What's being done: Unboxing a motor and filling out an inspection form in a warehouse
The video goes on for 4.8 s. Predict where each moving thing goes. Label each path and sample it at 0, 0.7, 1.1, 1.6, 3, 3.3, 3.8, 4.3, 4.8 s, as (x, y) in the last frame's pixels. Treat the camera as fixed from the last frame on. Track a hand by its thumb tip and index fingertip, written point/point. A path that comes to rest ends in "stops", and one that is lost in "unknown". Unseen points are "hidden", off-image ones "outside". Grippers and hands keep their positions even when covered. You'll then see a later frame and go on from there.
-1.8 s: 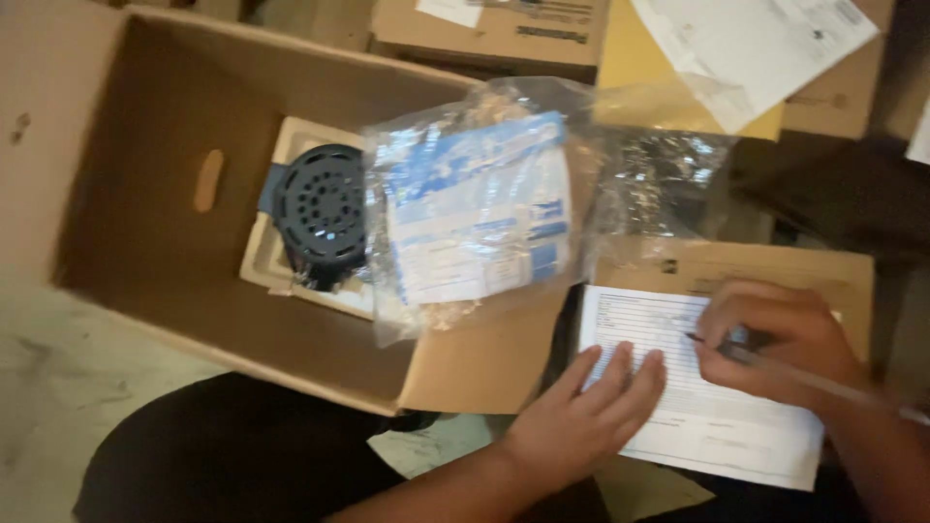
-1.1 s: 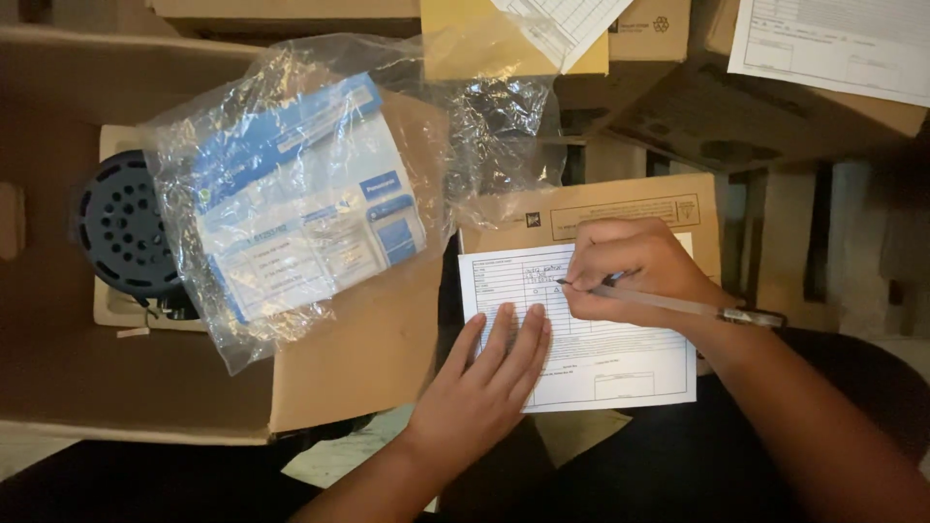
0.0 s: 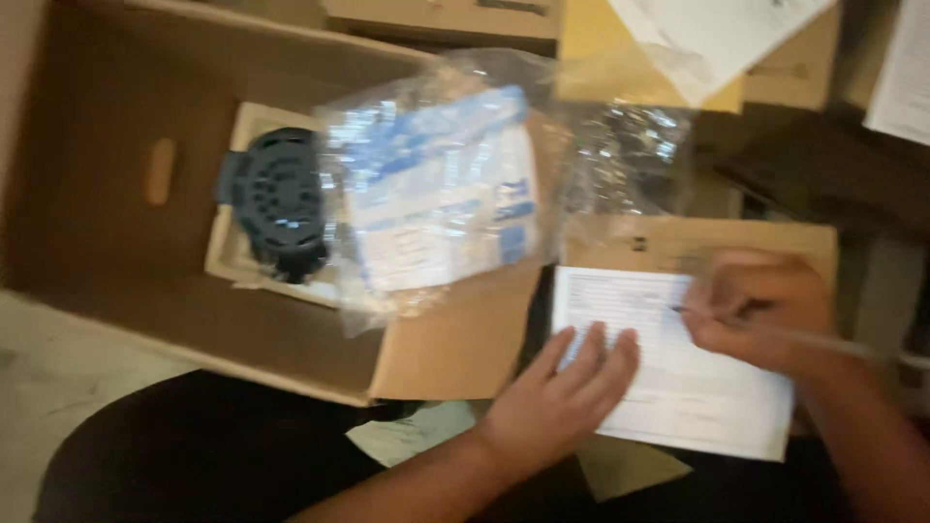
clear ballpoint pen: (796, 336) (762, 338) (809, 362) (795, 352) (810, 335) (750, 334) (740, 326) stops
left hand: (608, 385)/(633, 346) (606, 381)/(626, 351) (603, 388)/(630, 347) (609, 389)/(632, 346) (605, 390)/(629, 347) (603, 388)/(623, 351) (599, 397)/(620, 353) (597, 398)/(620, 354) (596, 413)/(621, 355)
right hand: (680, 322)/(720, 329) (696, 320)/(720, 322) (672, 327)/(707, 331) (663, 317)/(702, 330) (666, 315)/(704, 322) (638, 308)/(665, 314) (633, 307)/(659, 317) stops

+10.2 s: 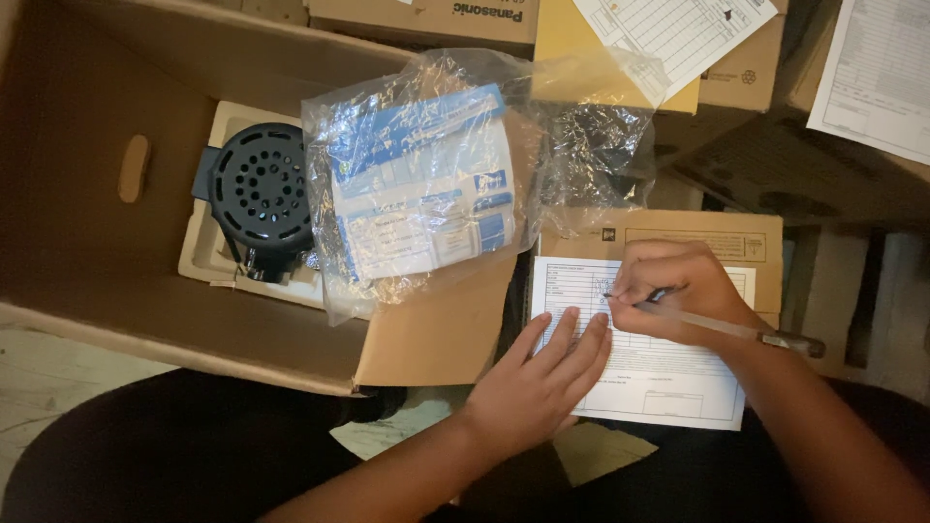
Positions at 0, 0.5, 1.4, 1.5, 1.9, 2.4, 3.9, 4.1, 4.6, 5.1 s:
clear ballpoint pen: (715, 323) (717, 325) (724, 323) (725, 323) (726, 323) (717, 319) (729, 318) (731, 316) (713, 329) (739, 341)
left hand: (569, 412)/(608, 338) (566, 413)/(607, 338) (570, 406)/(608, 339) (567, 410)/(608, 338) (567, 409)/(608, 338) (583, 381)/(602, 333) (578, 385)/(601, 335) (580, 377)/(603, 334) (577, 380)/(597, 336) (573, 390)/(602, 337)
right hand: (605, 304)/(638, 312) (606, 305)/(643, 311) (614, 301)/(646, 312) (613, 302)/(647, 311) (615, 303)/(646, 311) (613, 307)/(643, 315) (617, 312)/(650, 316) (628, 304)/(673, 314) (635, 314)/(659, 320) (626, 312)/(654, 313)

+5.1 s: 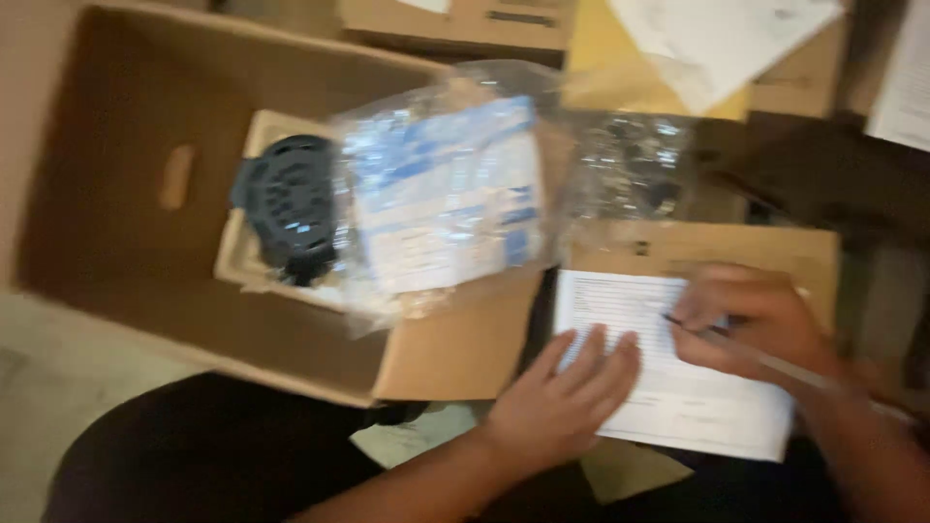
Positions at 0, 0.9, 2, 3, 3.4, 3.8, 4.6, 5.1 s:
clear ballpoint pen: (792, 370) (783, 357) (783, 361) (792, 354) (770, 329) (828, 326) (553, 191) (253, 126)
clear plastic bag with blue and white manual: (448, 196) (448, 196) (448, 196) (448, 196) (448, 196) (448, 196) (359, 123) (136, 126)
large cardboard box containing a motor: (262, 211) (262, 211) (262, 211) (262, 211) (262, 211) (262, 211) (280, 214) (288, 226)
left hand: (604, 410)/(637, 358) (601, 428)/(638, 358) (596, 427)/(638, 359) (614, 428)/(638, 390) (613, 477)/(632, 410) outside (32, 268)/outside outside
right hand: (664, 332)/(695, 334) (665, 327)/(683, 335) (664, 328)/(695, 336) (670, 327)/(711, 334) (671, 315)/(705, 328) (695, 275)/(703, 277) (457, 142)/(477, 136) (176, 126)/(241, 116)

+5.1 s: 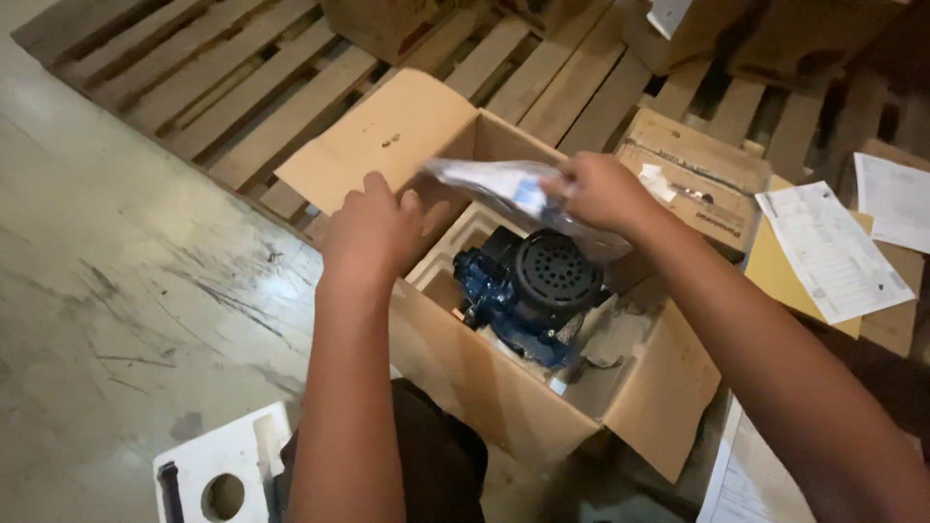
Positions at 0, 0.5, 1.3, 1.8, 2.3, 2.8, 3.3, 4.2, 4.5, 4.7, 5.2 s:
clear ballpoint pen: (578, 218) (597, 261) (669, 184) (690, 185) (689, 191) (666, 202) (663, 228) (663, 320) (656, 346) stops
clear plastic bag with blue and white manual: (509, 189) (494, 205) (544, 217) (544, 217) (544, 217) (544, 217) (544, 217) hidden hidden hidden hidden
large cardboard box containing a motor: (511, 283) (519, 284) (533, 277) (533, 269) (527, 271) (507, 278) (490, 284) (481, 292) stops
left hand: (412, 196)/(381, 199) (373, 217)/(349, 215) (390, 223)/(372, 219) (366, 221)/(340, 219) (381, 244)/(315, 204) (364, 269)/(342, 273) (348, 291)/(328, 289) (337, 309)/(316, 307) (353, 291)/(330, 304) (353, 289)/(331, 307) (353, 285)/(325, 301)
right hand: (536, 199)/(566, 209) (554, 237)/(549, 204) (659, 170)/(674, 187) (672, 200)/(713, 235) (673, 229)/(700, 240) (684, 264)/(667, 228) (661, 246)/(679, 264) (670, 266)/(669, 266) (650, 299)/(647, 288) (640, 301)/(637, 286) (643, 302)/(638, 290)

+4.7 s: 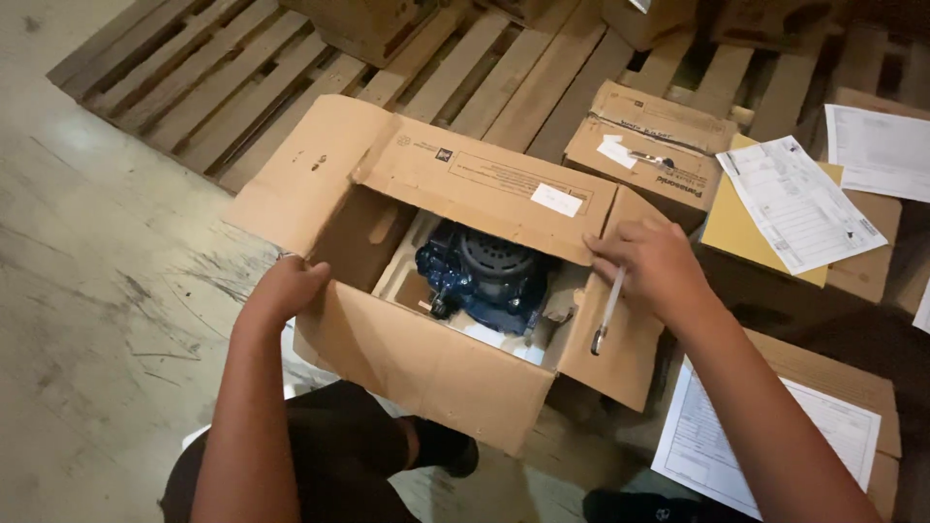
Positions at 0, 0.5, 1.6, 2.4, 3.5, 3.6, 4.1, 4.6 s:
clear ballpoint pen: (609, 307) (609, 307) (594, 201) (591, 208) (577, 218) stops
large cardboard box containing a motor: (458, 264) (456, 268) (453, 269) (458, 261) (438, 263) stops
left hand: (331, 269)/(316, 289) (330, 265)/(309, 283) (424, 242)/(425, 212) (449, 258)/(445, 194) (438, 263)/(424, 207) (437, 262)/(422, 205) (433, 268)/(422, 204) (437, 271)/(424, 201)
right hand: (591, 261)/(588, 249) (593, 262)/(590, 252) (547, 217)/(570, 174) (556, 214)/(585, 170) (536, 216)/(567, 173) stops

